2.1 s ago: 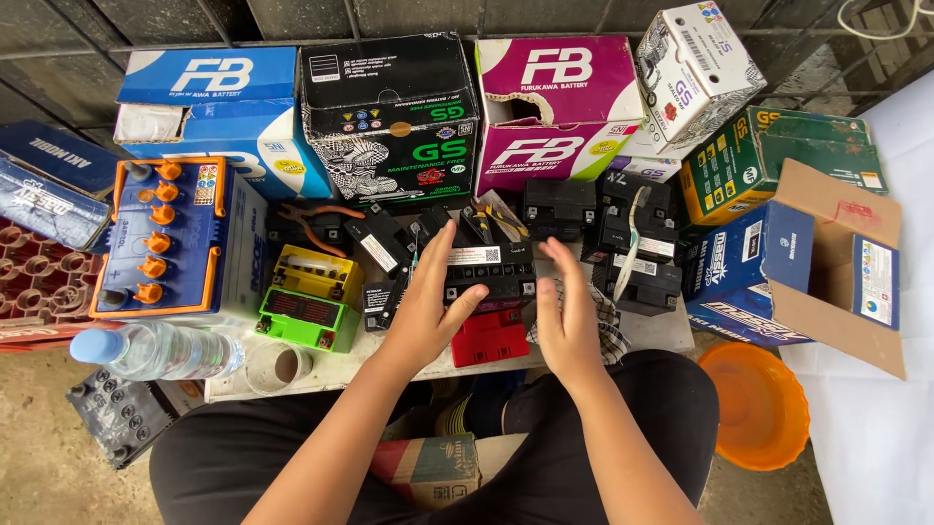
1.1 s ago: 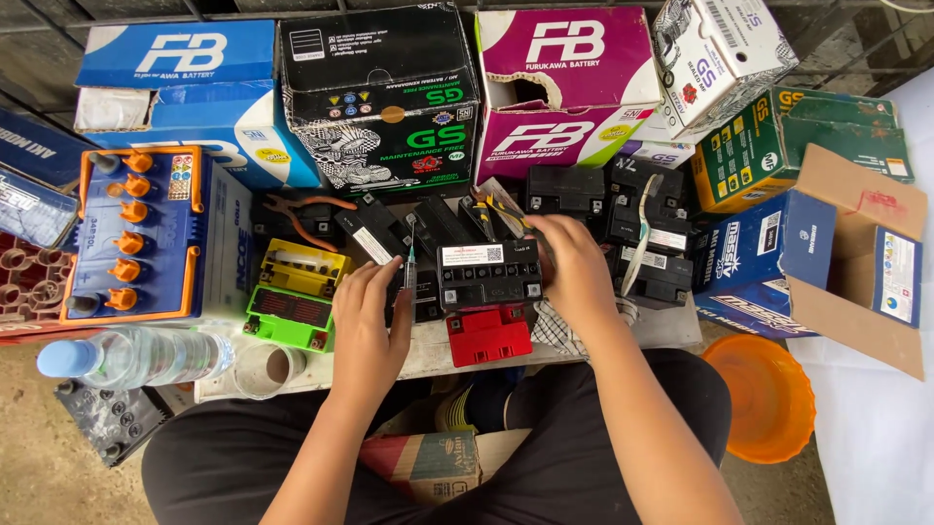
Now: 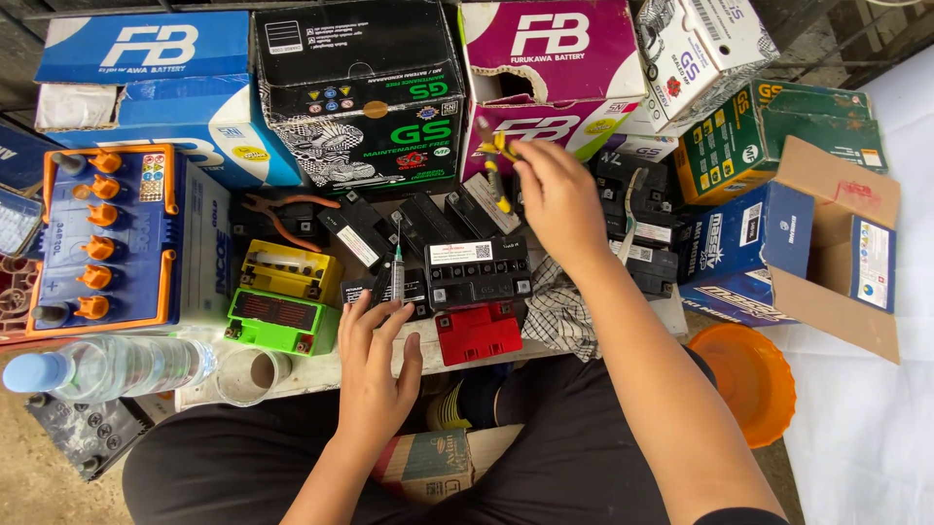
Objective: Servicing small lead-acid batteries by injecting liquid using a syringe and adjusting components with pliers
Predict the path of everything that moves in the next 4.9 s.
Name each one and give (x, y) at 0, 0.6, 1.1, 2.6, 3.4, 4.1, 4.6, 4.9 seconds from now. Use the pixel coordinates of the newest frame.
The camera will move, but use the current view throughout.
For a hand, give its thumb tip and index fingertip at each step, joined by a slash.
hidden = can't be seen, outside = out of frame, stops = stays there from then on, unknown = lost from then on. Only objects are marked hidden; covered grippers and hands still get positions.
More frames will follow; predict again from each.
yellow and black pliers: (498, 157) (518, 285) (527, 293) (575, 251) (541, 256) (543, 260) (552, 260) (555, 265)
left hand: (415, 339)/(409, 307) (514, 343)/(484, 282) (530, 333)/(540, 314) (448, 276)/(460, 272) (448, 252)/(469, 243) stops
right hand: (519, 164)/(513, 141) (550, 286)/(551, 265) (556, 293)/(561, 278) (590, 292)/(625, 198) (547, 302)/(569, 196) (553, 304)/(572, 203) (564, 290)/(586, 211) (568, 296)/(596, 221)

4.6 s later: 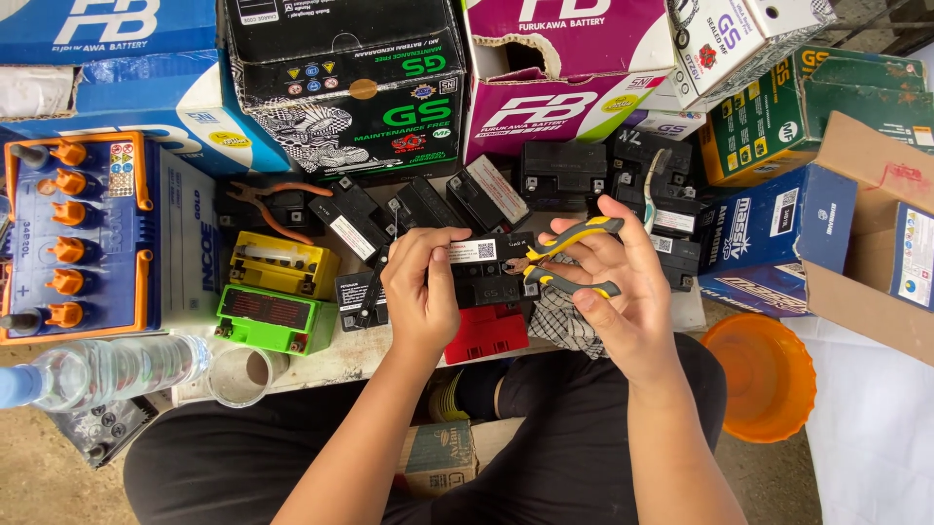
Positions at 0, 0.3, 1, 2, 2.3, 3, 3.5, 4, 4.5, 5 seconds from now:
yellow and black pliers: (560, 260) (564, 265) (569, 267) (575, 266) (587, 264) (597, 219) (513, 182) (489, 180) (491, 192) (482, 195)
left hand: (444, 255)/(466, 237) (436, 251)/(469, 239) (437, 250)/(468, 236) (493, 280)/(504, 267) (497, 279)/(498, 266) (412, 218)/(410, 215) (355, 228)/(352, 225) (359, 232)/(354, 226) (358, 231)/(354, 219) (347, 231)/(347, 213)
right hand: (575, 295)/(601, 201) (579, 300)/(612, 212) (608, 289)/(620, 226) (609, 290)/(620, 228) (642, 282)/(633, 229) (640, 238)/(643, 191) (497, 214)/(544, 165) (478, 211)/(511, 156) (491, 226)/(504, 152) (483, 231)/(493, 178)

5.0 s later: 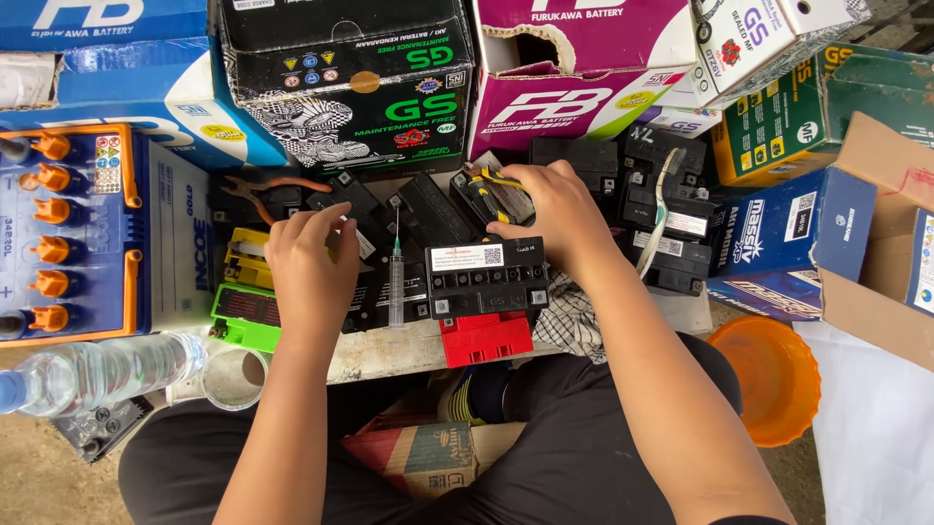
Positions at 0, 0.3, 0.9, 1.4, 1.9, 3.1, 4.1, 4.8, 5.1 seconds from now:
clear plastic syringe: (397, 287) (397, 287) (397, 287) (397, 287) (397, 287) (634, 208) (586, 171) (607, 169) (598, 177)
left hand: (351, 227)/(350, 208) (371, 278)/(393, 250) (381, 324)/(421, 297) (283, 362)/(320, 324) (323, 382)/(346, 337) (444, 322)/(433, 241) (459, 325)/(466, 230) stops
right hand: (492, 229)/(503, 173) (494, 229)/(500, 183) (533, 172)/(544, 131) (407, 353)/(350, 348) (398, 357)/(384, 337) (704, 190)/(704, 106) (639, 123)/(609, 60) (660, 125)/(630, 68) (641, 151)/(616, 91)

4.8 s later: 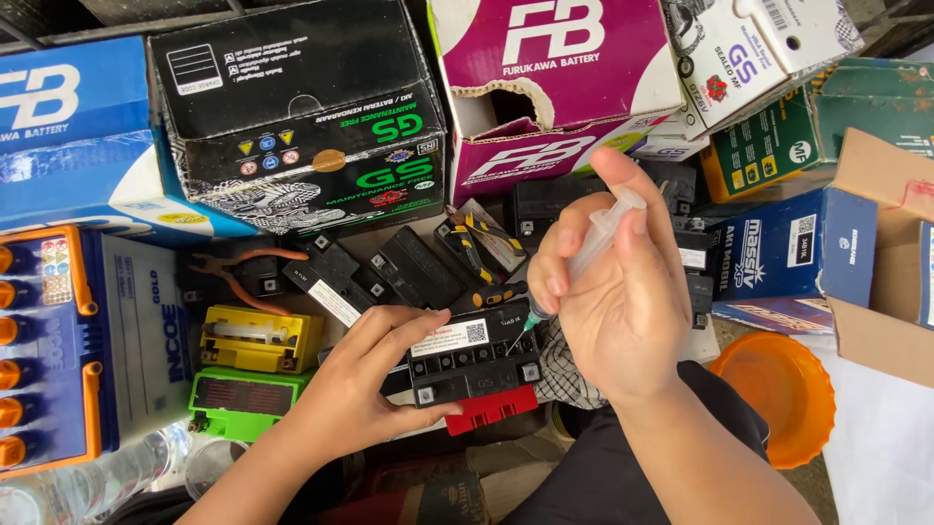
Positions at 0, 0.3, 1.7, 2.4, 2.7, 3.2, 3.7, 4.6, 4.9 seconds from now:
clear plastic syringe: (587, 252) (581, 266) (552, 304) (556, 283) (558, 279) (564, 284) (564, 287) (574, 284) (541, 296)
left hand: (456, 412)/(443, 314) (452, 413)/(443, 313) (482, 373)/(485, 301) (471, 416)/(456, 304) (473, 416)/(459, 306) (473, 416)/(459, 309) (475, 414)/(461, 307) (473, 412)/(462, 302) (462, 398)/(466, 303)
right hand: (639, 217)/(601, 153) (621, 250)/(589, 182) (580, 314)/(549, 262) (581, 280)/(539, 237) (586, 274)/(540, 247) (585, 284)/(547, 276) (581, 289)/(542, 290) (596, 283)/(553, 283) (565, 286)/(528, 283)

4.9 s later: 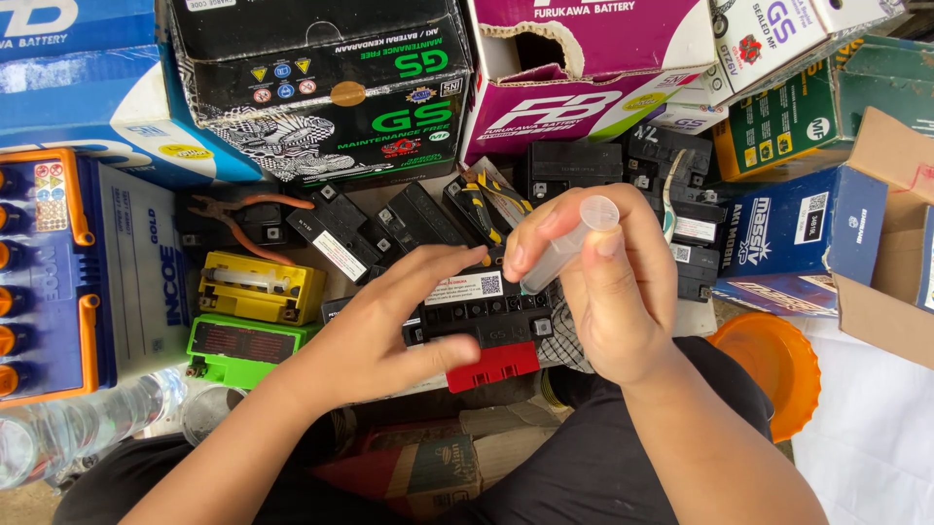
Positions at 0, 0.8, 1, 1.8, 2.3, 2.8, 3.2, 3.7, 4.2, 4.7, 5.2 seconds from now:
clear plastic syringe: (562, 249) (541, 265) (540, 263) (539, 259) stops
left hand: (475, 351)/(480, 257) (512, 301)/(531, 270) (515, 302)/(531, 270) (513, 293)/(528, 272) stops
right hand: (600, 226)/(556, 227) (552, 251)/(524, 242) (548, 255)/(517, 238) (547, 251)/(520, 232) (543, 251)/(517, 238) (544, 250)/(525, 234) (543, 246)/(524, 231) (543, 243)/(524, 231) (540, 240)/(523, 225) (541, 239)/(525, 220) (544, 235)/(526, 216)

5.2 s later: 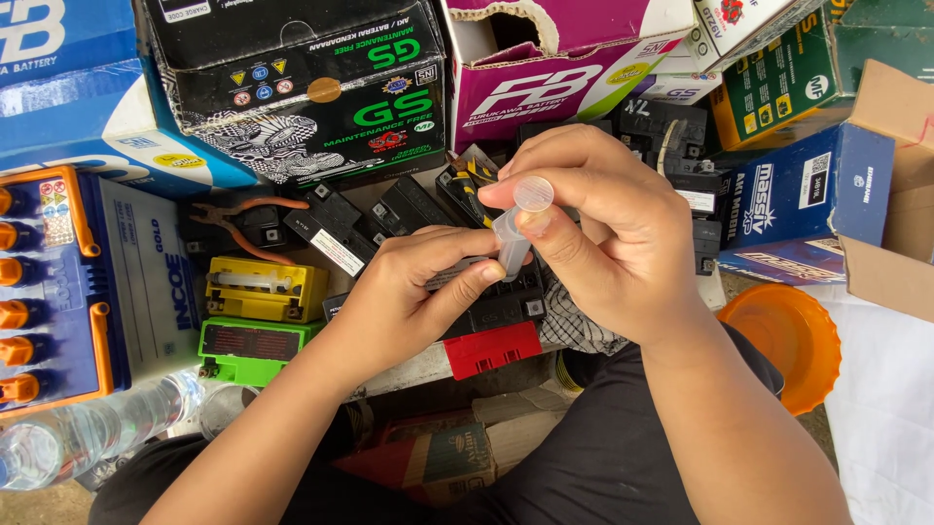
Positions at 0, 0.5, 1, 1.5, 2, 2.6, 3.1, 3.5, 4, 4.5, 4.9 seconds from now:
right hand: (514, 212)/(496, 195) (515, 210)/(498, 188) (517, 212)/(500, 190) (517, 208)/(502, 182) (518, 204)/(503, 178) (513, 200)/(498, 174) (514, 198)/(499, 171) (514, 198)/(500, 169) stops

